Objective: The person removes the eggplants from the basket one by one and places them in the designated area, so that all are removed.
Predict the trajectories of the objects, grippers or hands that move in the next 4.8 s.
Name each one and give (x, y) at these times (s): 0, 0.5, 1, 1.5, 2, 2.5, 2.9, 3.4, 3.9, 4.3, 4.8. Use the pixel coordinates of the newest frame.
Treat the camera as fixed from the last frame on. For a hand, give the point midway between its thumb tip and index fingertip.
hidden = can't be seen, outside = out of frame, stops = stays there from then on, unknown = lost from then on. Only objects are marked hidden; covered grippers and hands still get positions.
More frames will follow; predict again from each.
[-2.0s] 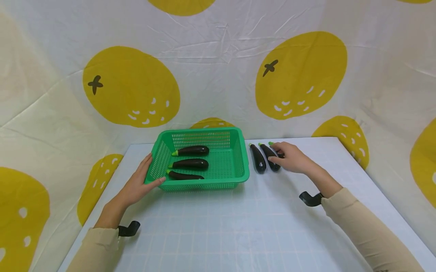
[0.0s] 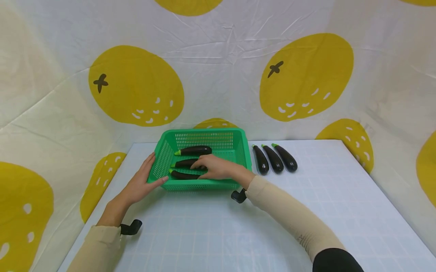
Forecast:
dark purple eggplant: (186, 176) (185, 176) (185, 176) (188, 175) (189, 171) (195, 166) (203, 163) (216, 157) (232, 151) (245, 149) (257, 150)
right hand: (193, 176) (187, 177) (190, 176) (197, 181) (191, 172) (197, 169) (205, 166) (218, 161) (236, 155) (249, 155) (262, 156)

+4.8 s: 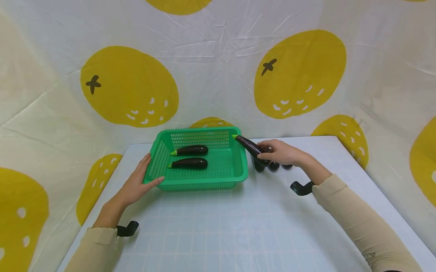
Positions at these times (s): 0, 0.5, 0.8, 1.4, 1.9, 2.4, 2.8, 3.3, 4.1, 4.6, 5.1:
dark purple eggplant: (252, 148) (272, 142) (281, 140) (294, 146) (295, 152) stops
right hand: (257, 154) (277, 147) (286, 145) (300, 149) (301, 154) (304, 154) (303, 151) (274, 149) (234, 154) (206, 160) (187, 160)

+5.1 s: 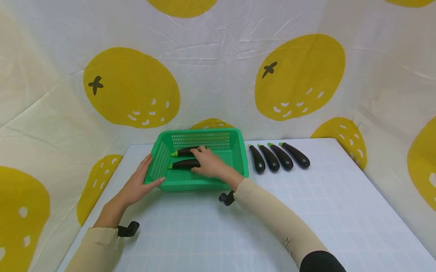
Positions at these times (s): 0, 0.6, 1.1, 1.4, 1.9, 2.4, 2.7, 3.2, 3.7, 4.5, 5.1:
dark purple eggplant: (187, 164) (187, 165) (188, 164) (188, 165) (184, 167) (182, 167) (188, 163) (200, 158) (220, 155) (249, 148) (276, 140)
right hand: (188, 160) (189, 162) (191, 166) (191, 168) (187, 170) (186, 170) (192, 166) (207, 163) (227, 159) (258, 154) (285, 146)

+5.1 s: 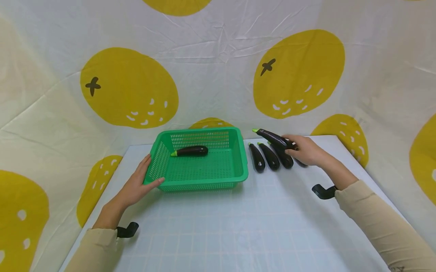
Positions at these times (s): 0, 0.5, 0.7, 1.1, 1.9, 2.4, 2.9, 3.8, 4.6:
dark purple eggplant: (275, 139) (298, 139) (303, 140) (308, 146) (309, 149) stops
right hand: (284, 145) (307, 144) (313, 145) (319, 150) (320, 154) (320, 153) (301, 149) (232, 138) (199, 147)

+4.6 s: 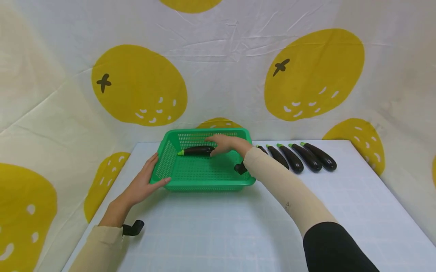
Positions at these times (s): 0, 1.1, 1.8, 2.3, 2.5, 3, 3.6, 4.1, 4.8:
dark purple eggplant: (198, 151) (196, 153) (192, 148) (205, 144) (212, 144) (226, 146) (247, 144) (273, 144) (302, 142)
right hand: (206, 148) (202, 154) (199, 152) (212, 150) (218, 150) (233, 153) (256, 151) (282, 152) (312, 149)

